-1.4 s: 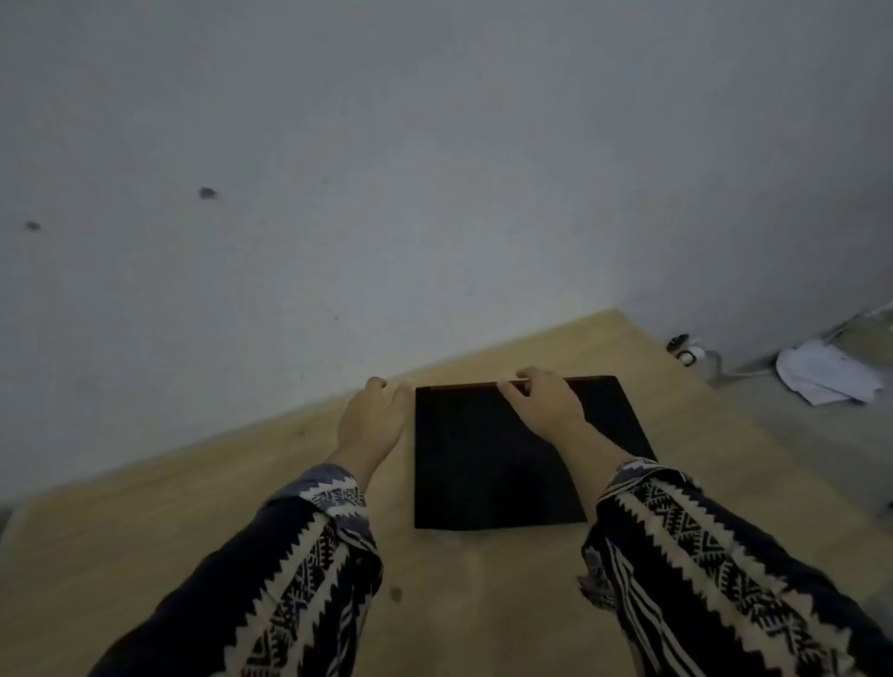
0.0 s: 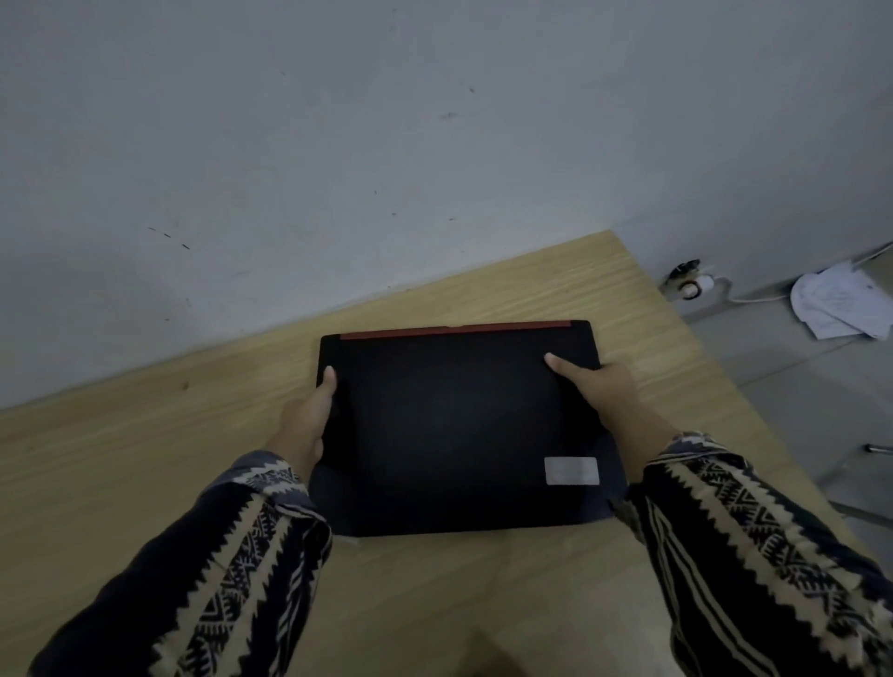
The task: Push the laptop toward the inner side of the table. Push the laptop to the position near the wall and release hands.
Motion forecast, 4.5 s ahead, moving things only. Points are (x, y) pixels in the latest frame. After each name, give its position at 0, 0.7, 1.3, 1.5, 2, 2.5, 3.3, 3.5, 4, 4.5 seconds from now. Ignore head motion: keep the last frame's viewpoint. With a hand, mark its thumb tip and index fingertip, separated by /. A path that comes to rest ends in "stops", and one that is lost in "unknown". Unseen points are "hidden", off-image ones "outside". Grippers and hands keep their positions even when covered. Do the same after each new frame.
black laptop with red hinge strip: (462, 423) (420, 416) (349, 447) (310, 469) (132, 553) outside outside stops
left hand: (335, 365)/(329, 395) (249, 381)/(280, 404) (158, 429)/(186, 454) (113, 462)/(170, 478) outside outside outside outside outside outside
right hand: (542, 358)/(563, 375) (507, 327)/(525, 348) (452, 364)/(463, 380) (417, 380)/(434, 390) (249, 445)/(285, 458) (98, 459)/(121, 489) (85, 422)/(159, 438) (97, 421)/(166, 441) (104, 421)/(141, 461) (109, 425)/(131, 453)

